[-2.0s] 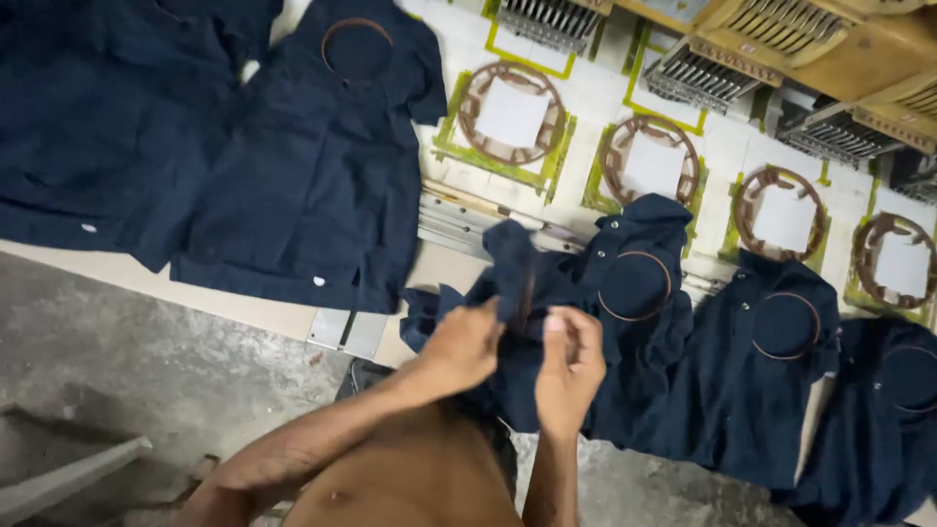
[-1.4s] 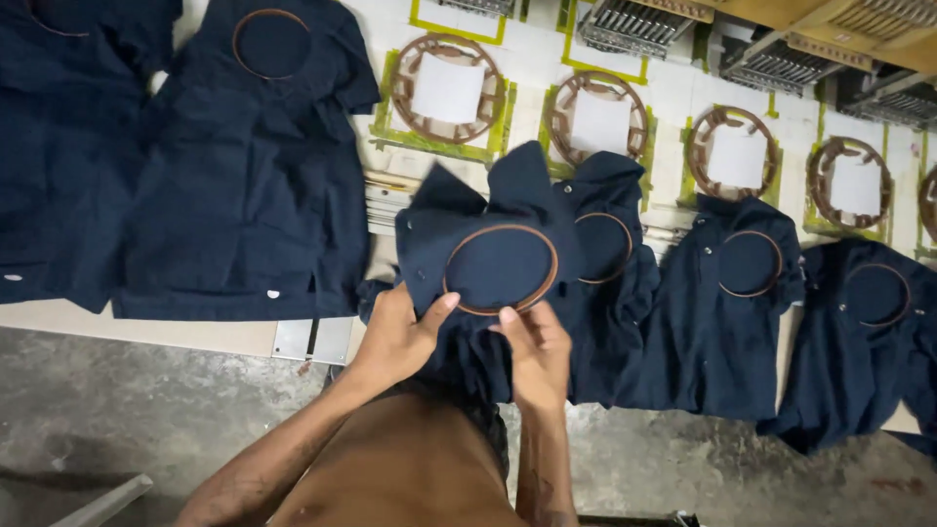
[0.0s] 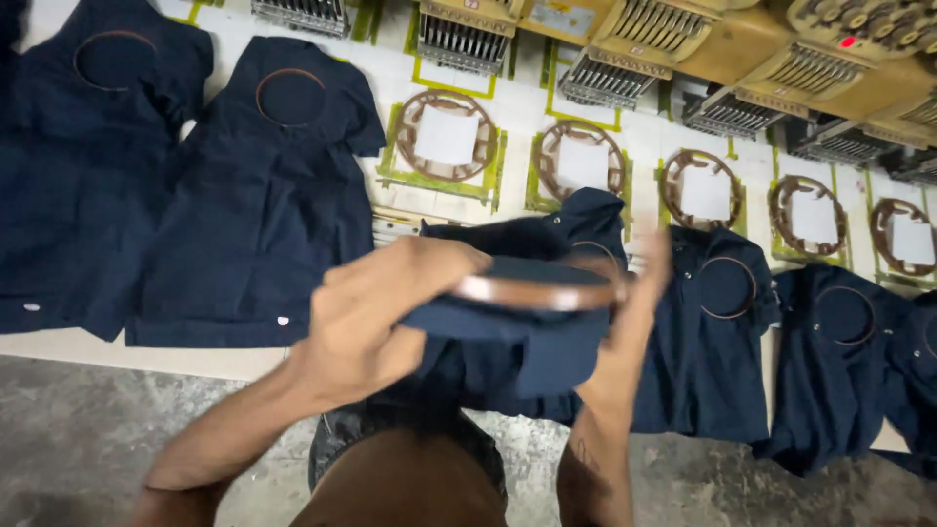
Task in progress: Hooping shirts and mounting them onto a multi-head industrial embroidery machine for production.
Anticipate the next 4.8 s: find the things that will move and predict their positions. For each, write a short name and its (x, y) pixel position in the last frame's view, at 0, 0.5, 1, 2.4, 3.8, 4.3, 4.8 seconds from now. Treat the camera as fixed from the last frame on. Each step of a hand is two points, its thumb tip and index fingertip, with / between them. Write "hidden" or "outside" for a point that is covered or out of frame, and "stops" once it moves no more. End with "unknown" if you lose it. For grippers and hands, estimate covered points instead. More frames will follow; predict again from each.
hooped navy shirt: (505, 322) (517, 344) (467, 251) (427, 222) (428, 206) stops
left hand: (418, 285)/(468, 266) (403, 317)/(457, 279) (382, 200)/(405, 178) (417, 139)/(418, 135) (417, 292)/(420, 299) (407, 268)/(421, 259) (257, 210)/(248, 174)
right hand: (581, 295)/(639, 239) (624, 333)/(615, 315) (557, 270)/(546, 246) (470, 149)/(470, 150) (448, 329)/(472, 272) (471, 252)/(470, 241) (548, 229)/(554, 176)

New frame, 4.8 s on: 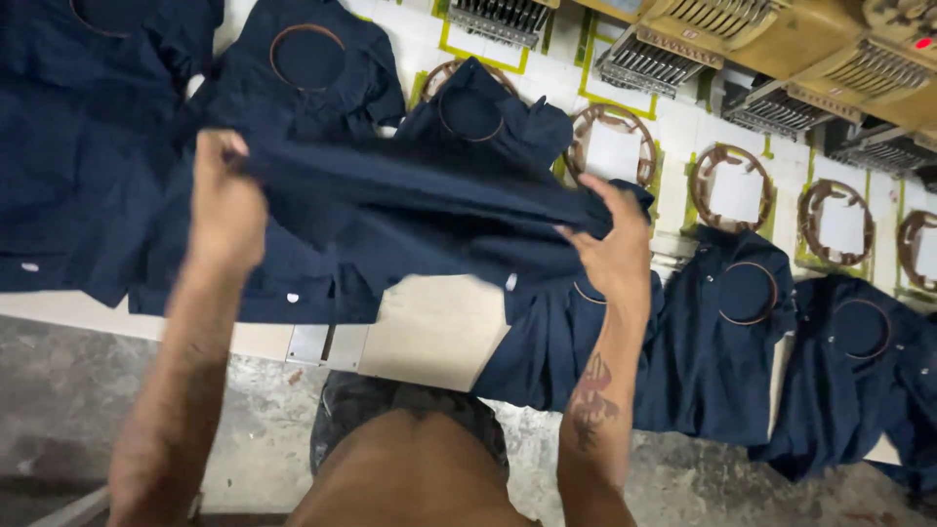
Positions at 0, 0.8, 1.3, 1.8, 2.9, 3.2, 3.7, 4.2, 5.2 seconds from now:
hooped navy shirt: (447, 198) (434, 236) (448, 237) (451, 223) (445, 208) (450, 206) (451, 208) (445, 211) (464, 193)
left hand: (257, 191)/(248, 152) (257, 310)/(278, 298) (477, 282)/(464, 229) (465, 136)/(470, 125) (450, 120)/(437, 80) (451, 116)/(437, 80) (441, 81)/(440, 46) (448, 76)/(438, 38) (471, 50)/(463, 55)
right hand: (570, 230)/(583, 173) (550, 366)/(528, 332) (519, 451)/(508, 467) (489, 247)/(484, 231) (443, 53)/(447, 41) (439, 44)/(444, 39) (441, 41)/(454, 42) (439, 33)/(459, 48) (543, 108)/(548, 90)

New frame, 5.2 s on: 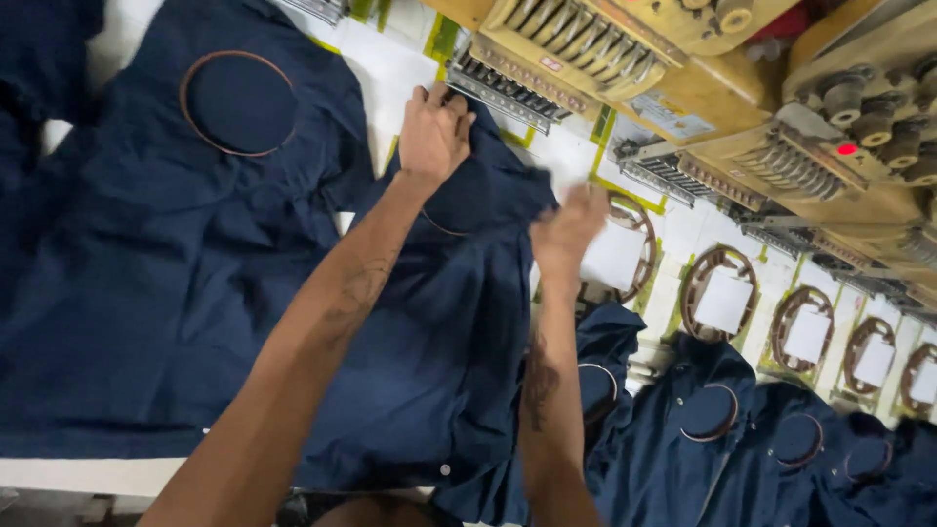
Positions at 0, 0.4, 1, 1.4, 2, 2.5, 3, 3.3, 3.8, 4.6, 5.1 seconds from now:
left hand: (468, 116)/(456, 119) (467, 113)/(457, 113) (466, 109)/(452, 111) (468, 108)/(452, 108) (471, 105)/(452, 108) (470, 104)/(453, 105) (467, 104)/(452, 108) (469, 103)/(452, 108) (474, 110)/(458, 105) (473, 314)/(480, 248) (465, 332)/(469, 335)
right hand: (545, 211)/(555, 196) (538, 227)/(540, 210) (492, 159)/(506, 165) (519, 152)/(527, 162) (519, 142)/(527, 151) (521, 163)/(526, 162) (523, 135)/(528, 145) (522, 137)/(543, 156) (511, 206)/(534, 174) (520, 205)/(545, 179) (571, 201)/(565, 199)

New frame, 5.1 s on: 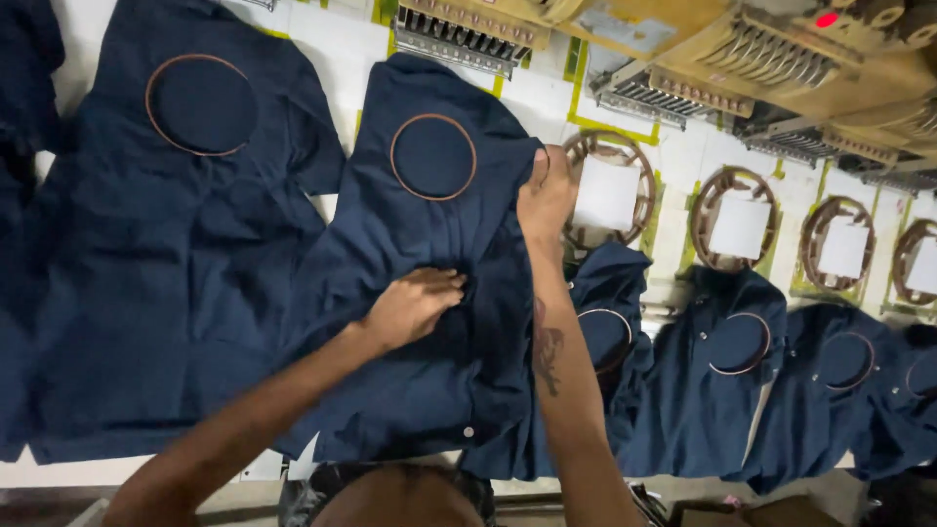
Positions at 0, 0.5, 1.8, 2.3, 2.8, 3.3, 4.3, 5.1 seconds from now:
hooped navy shirt: (425, 263) (425, 278) (424, 256) (415, 276) (409, 278) (419, 281) (419, 273) (418, 269)
left hand: (456, 299)/(462, 301) (522, 185)/(525, 152) (517, 287)/(522, 287) (422, 223)/(384, 160) (427, 222)/(371, 141) (452, 245)/(410, 183) (466, 293)/(466, 239) (464, 291)/(464, 239)
right hand: (545, 149)/(540, 149) (530, 190)/(535, 183) (466, 143)/(486, 106) (469, 154)/(496, 115) (471, 187)/(510, 149) (468, 183)/(506, 137) (501, 115)/(499, 118) (496, 96)/(515, 111)

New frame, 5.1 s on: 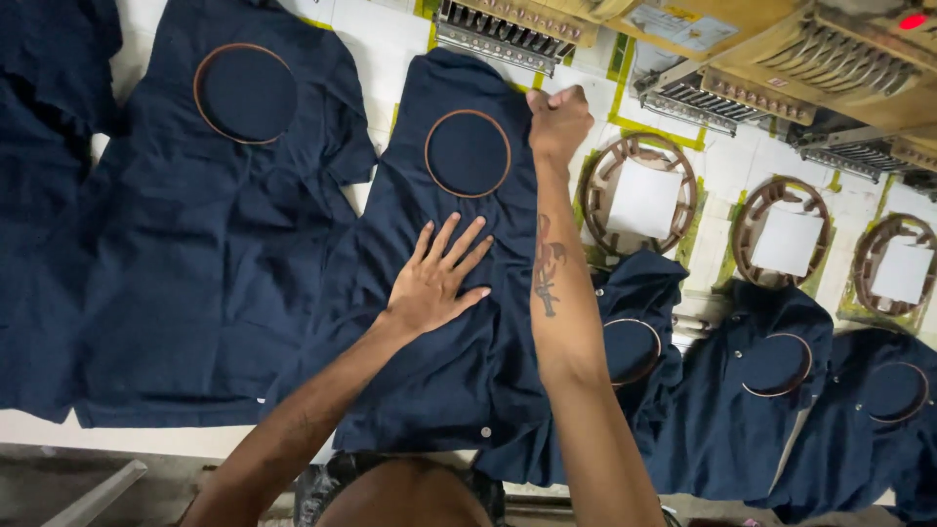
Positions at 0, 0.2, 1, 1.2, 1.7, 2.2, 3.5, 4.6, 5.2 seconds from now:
hooped navy shirt: (444, 263) (442, 260) (444, 265) (446, 265) (443, 259) (443, 265) (444, 284) stops
hooped navy shirt: (630, 366) (630, 366) (630, 366) (630, 366) (630, 366) (630, 366) (607, 392) outside outside
left hand: (489, 289)/(492, 236) (488, 288)/(491, 236) (492, 291)/(494, 238) (492, 291)/(493, 239) (490, 288)/(492, 239) (476, 274)/(480, 243) (525, 372)/(540, 356) outside outside
right hand: (535, 90)/(553, 106) (537, 83)/(556, 115) (483, 103)/(494, 75) (476, 101)/(492, 76) (424, 87)/(434, 47) (474, 146)/(482, 105) (666, 352)/(675, 347) outside/(746, 519) (808, 514)/(791, 513)

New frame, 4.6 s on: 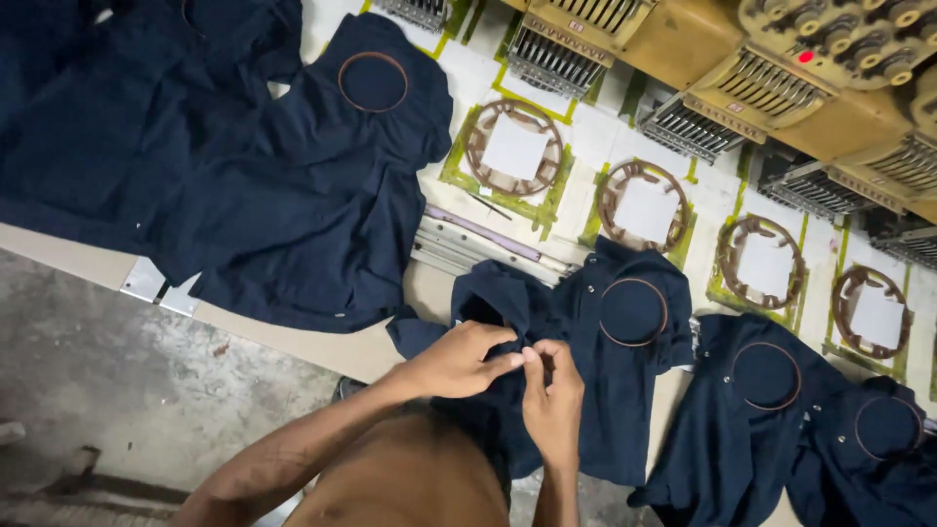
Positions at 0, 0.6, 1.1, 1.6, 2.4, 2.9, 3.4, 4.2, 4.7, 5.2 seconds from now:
hooped navy shirt: (490, 351) (500, 366) (508, 352) (501, 363) (495, 351) (509, 350) (482, 426) (534, 328) (485, 200) (486, 200)
left hand: (521, 355)/(496, 361) (519, 360)/(507, 361) (512, 354)/(507, 367) (479, 393)/(490, 352) (454, 338)/(455, 315) (465, 372)/(501, 332) (407, 403)/(445, 388) (448, 294)/(476, 282) (452, 164)/(478, 149) (483, 129)/(472, 136)
right hand: (531, 351)/(531, 354) (582, 342)/(570, 345) (537, 347)/(535, 358) (533, 338)/(531, 343) (527, 367)/(525, 367) (553, 380)/(564, 371) (591, 507)/(591, 449) (633, 389)/(643, 363) (550, 186)/(558, 170) (548, 152)/(565, 129)

